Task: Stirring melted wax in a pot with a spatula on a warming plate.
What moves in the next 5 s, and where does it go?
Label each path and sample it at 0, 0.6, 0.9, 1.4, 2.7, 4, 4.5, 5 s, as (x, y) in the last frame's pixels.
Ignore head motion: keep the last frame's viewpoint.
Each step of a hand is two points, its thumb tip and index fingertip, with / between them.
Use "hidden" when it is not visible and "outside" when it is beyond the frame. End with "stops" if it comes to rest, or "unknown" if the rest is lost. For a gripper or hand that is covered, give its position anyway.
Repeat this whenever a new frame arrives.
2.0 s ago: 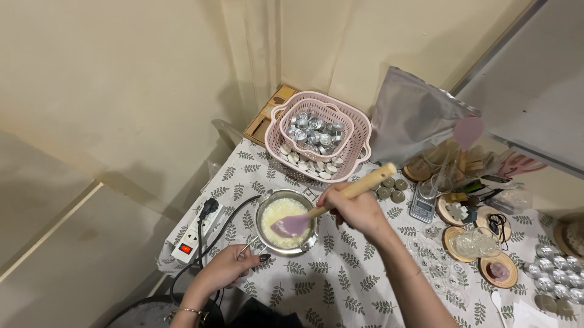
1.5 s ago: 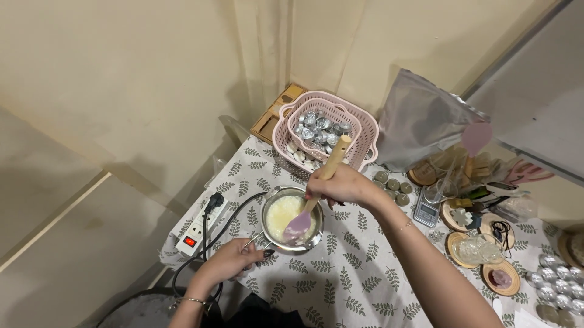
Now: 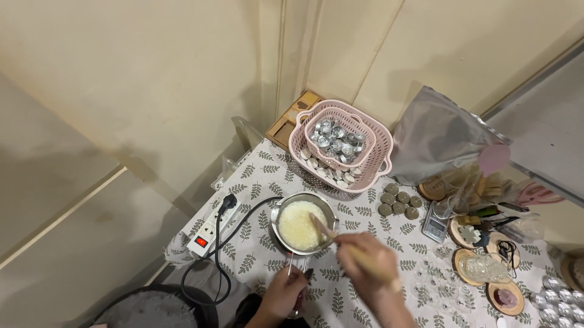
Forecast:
pink spatula with wooden handle: (347, 246) (323, 252) (355, 239) (372, 234) (342, 224) (333, 223) (336, 222) (339, 220)
left hand: (305, 279)/(303, 281) (323, 280)/(330, 283) (311, 279)/(319, 282) (265, 244)/(268, 252) (259, 232)/(256, 251) (269, 253)/(259, 242) (269, 252)/(259, 231) (270, 252)/(261, 231)
right hand: (343, 246)/(343, 250) (319, 260)/(321, 258) (349, 237)/(340, 231) (367, 230)/(356, 227) (331, 221)/(329, 222) (320, 222)/(321, 224) (323, 220)/(324, 227) (326, 218)/(324, 224)

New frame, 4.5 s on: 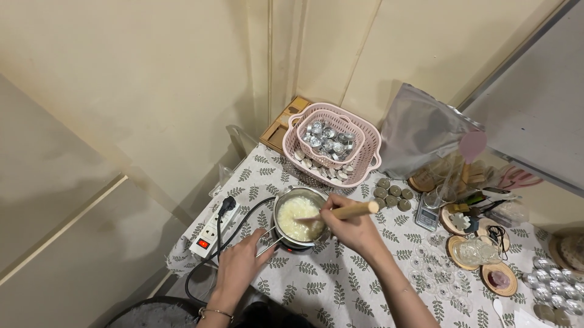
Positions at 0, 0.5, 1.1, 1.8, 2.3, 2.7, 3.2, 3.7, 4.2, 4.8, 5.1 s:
pink spatula with wooden handle: (336, 214) (339, 212) (339, 211) (340, 213) (339, 207) (346, 211) (343, 204) (341, 212) (343, 202) (340, 214) (346, 213)
left hand: (274, 248)/(263, 229) (275, 249)/(265, 230) (274, 251)/(267, 233) (276, 256)/(268, 251) stops
right hand: (323, 212)/(325, 220) (326, 211)/(325, 217) (329, 211)/(322, 213) (329, 214)/(329, 221) (328, 207)/(325, 212) (333, 212)/(332, 218) (330, 201)/(326, 204) (330, 214)/(329, 221) (330, 200)/(326, 200) (327, 215)/(327, 221) (334, 211)/(328, 213)

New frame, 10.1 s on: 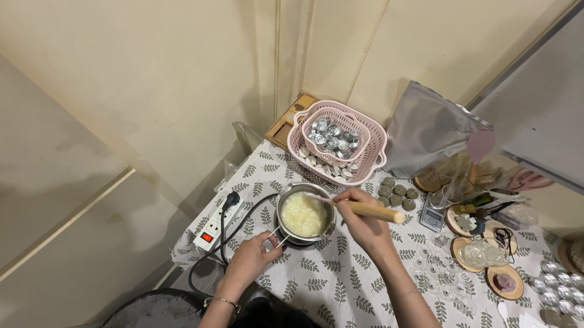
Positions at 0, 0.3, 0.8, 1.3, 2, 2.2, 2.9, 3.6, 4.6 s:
pink spatula with wooden handle: (351, 206) (348, 214) (347, 217) (350, 213) (347, 207) (351, 204) (340, 217) (355, 212) (353, 220)
right hand: (340, 202)/(334, 203) (337, 213)/(332, 214) (336, 217)/(329, 220) (338, 210)/(335, 216) (335, 205)/(330, 207) (338, 201)/(333, 204) (329, 218)/(324, 222) (346, 208)/(338, 214) (343, 217)/(336, 219)

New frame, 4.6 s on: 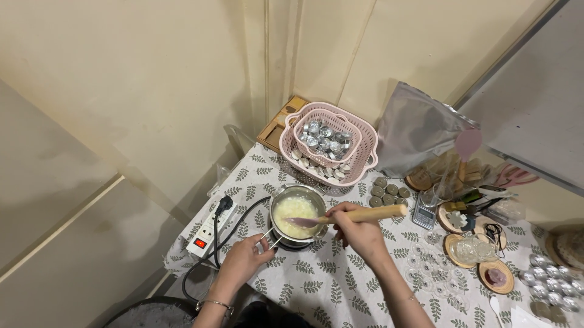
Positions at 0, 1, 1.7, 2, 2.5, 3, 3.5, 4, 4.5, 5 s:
pink spatula with wooden handle: (346, 217) (335, 198) (339, 199) (321, 196) (311, 172) (342, 191) (353, 212) (344, 221) (336, 214) (350, 210)
right hand: (336, 214)/(329, 216) (322, 200)/(321, 200) (326, 201)/(328, 198) (312, 195)/(312, 196) (307, 178)/(309, 167) (333, 188)/(335, 190) (338, 205)/(339, 208) (333, 211)/(331, 213) (322, 208)/(321, 209) (334, 212)/(334, 212)

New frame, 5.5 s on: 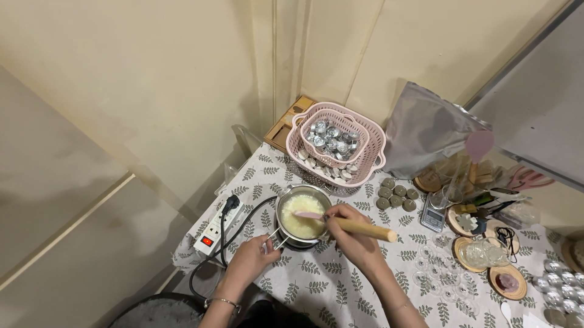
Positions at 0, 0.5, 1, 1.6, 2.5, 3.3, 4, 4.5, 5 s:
pink spatula with wooden handle: (343, 224) (349, 218) (342, 210) (338, 214) (339, 216) (346, 230) (344, 239) (333, 240) (330, 247)
small steel melting pot with wire handle: (304, 213) (303, 213) (303, 213) (303, 213) (305, 212) (295, 215) (292, 218) (294, 228) (296, 226)
left hand: (279, 254)/(267, 255) (278, 253)/(267, 254) (278, 254)/(267, 256) (278, 254)/(267, 255) (279, 254)/(268, 254) (262, 245)/(248, 246) (249, 221)/(240, 237) (253, 224)/(241, 239) (255, 220)/(247, 234)
right hand: (329, 220)/(326, 221) (329, 218)/(331, 218) (324, 206)/(327, 211) (322, 216)/(331, 220) (323, 216)/(328, 222) (325, 223)/(327, 227) (322, 230)/(322, 233) (316, 227)/(318, 232) (312, 237)/(314, 243)

